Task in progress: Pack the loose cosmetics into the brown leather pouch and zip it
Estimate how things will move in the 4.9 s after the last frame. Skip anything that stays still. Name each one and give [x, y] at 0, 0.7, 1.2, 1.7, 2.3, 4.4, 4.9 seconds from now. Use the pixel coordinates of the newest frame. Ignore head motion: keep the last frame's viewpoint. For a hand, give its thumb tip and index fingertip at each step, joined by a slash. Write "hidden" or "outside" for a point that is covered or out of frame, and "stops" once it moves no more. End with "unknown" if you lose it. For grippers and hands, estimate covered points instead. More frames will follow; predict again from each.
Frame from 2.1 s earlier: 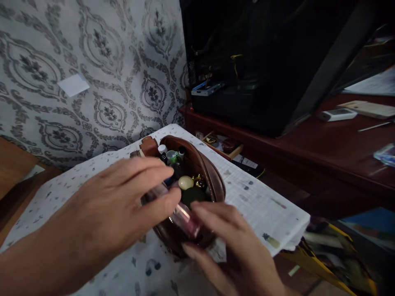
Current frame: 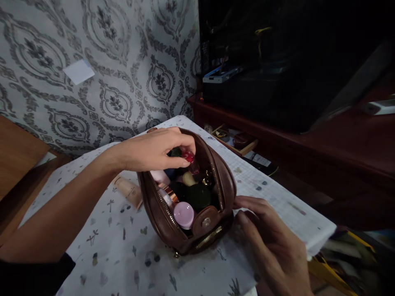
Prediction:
dark red lip gloss tube: [191, 161] [193, 169] [194, 172] [194, 172] hidden hidden hidden
gold square powder compact: hidden hidden hidden hidden hidden [47, 234] [52, 224]
left hand: [186, 159]/[190, 161] [186, 150]/[180, 155] [190, 169]/[188, 164] [168, 153]/[181, 147] [168, 146]/[176, 136] [65, 214]/[55, 234] [61, 216]/[57, 210]
right hand: [240, 212]/[231, 204] [240, 211]/[231, 204] [239, 210]/[230, 203] [241, 213]/[232, 206] [236, 212]/[229, 204] outside [119, 266]/[111, 272]

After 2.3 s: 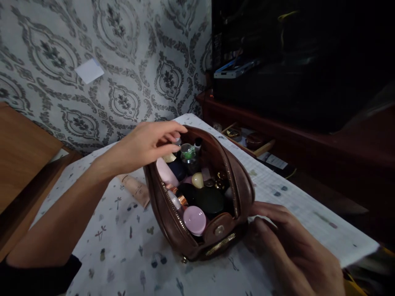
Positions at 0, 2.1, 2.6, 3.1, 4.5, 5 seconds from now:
gold square powder compact: hidden [63, 225] [68, 216] [84, 223] [110, 221] [92, 234]
left hand: [177, 146]/[186, 135] [75, 209]/[66, 227] [72, 211]/[69, 204] [95, 222]/[85, 207] [101, 223]/[109, 202] [82, 221]/[97, 212]
right hand: [252, 220]/[244, 210] outside [126, 265]/[118, 270] [125, 257]/[114, 262] [102, 223]/[119, 214] [81, 255]/[108, 242]

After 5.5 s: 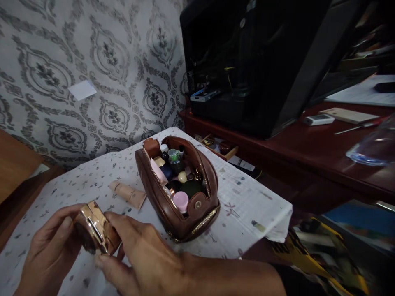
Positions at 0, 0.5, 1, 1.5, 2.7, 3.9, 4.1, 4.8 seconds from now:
gold square powder compact: [96, 229] [177, 144] [173, 154] [177, 151] [181, 138] [185, 152] stops
beige cosmetic squeeze tube: [128, 194] [128, 194] [128, 194] [128, 194] [121, 213] [112, 240] [116, 245] [80, 238]
right hand: [92, 266]/[93, 226] [193, 157]/[188, 129] [183, 157]/[176, 146] [188, 157]/[183, 139] [183, 146]/[182, 128] [149, 258]/[125, 265] [133, 271]/[120, 268] [71, 278]/[83, 265]

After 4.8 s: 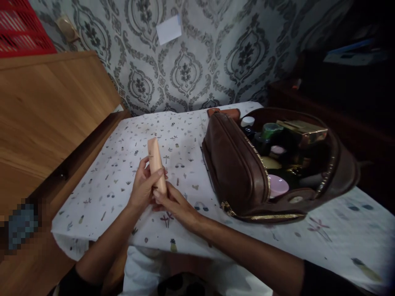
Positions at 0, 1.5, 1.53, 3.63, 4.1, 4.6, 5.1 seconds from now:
beige cosmetic squeeze tube: [157, 167] [140, 188] [140, 188] [159, 179] hidden [310, 48] [293, 102]
left hand: [164, 168]/[154, 159] [121, 176]/[121, 180] [121, 176]/[120, 180] unknown
right hand: [153, 189]/[152, 185] [166, 181]/[169, 182] [167, 178]/[170, 184] [157, 209]/[161, 204] [363, 168]/[270, 183] outside/[349, 69] [265, 138]/[261, 143]

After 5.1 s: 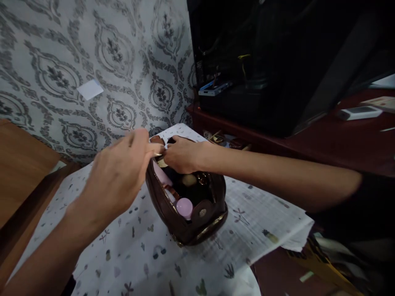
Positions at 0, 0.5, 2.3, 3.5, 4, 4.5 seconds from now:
gold square powder compact: hidden hidden [190, 140] [159, 150] [173, 160] [179, 167]
beige cosmetic squeeze tube: [157, 149] [178, 168] [181, 180] [184, 183] stops
left hand: [148, 148]/[144, 153] [173, 171]/[171, 173] [174, 168]/[172, 184] [167, 160]/[151, 131] [176, 176]/[175, 143] [189, 182]/[178, 171]
right hand: [175, 164]/[175, 168] [183, 164]/[180, 164] [189, 134]/[183, 134] [179, 166]/[167, 155] [192, 155]/[185, 159] [187, 153]/[181, 159]

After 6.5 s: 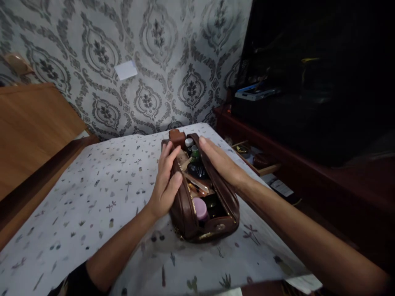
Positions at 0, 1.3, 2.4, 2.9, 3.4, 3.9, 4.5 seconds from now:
brown leather zip pouch: [201, 188] [193, 187] [188, 186] [185, 188] [188, 189] [194, 188] [193, 186]
left hand: [179, 171]/[181, 145] [212, 209]/[201, 181] [176, 130]/[181, 136] [176, 126]/[177, 113] [176, 140]/[186, 136] [208, 243]/[216, 191] [206, 231]/[208, 193]
right hand: [197, 135]/[186, 136] [205, 196]/[210, 157] [188, 207]/[182, 179] [189, 208]/[182, 179] [182, 216]/[180, 185] [189, 216]/[216, 162] [200, 233]/[210, 182]

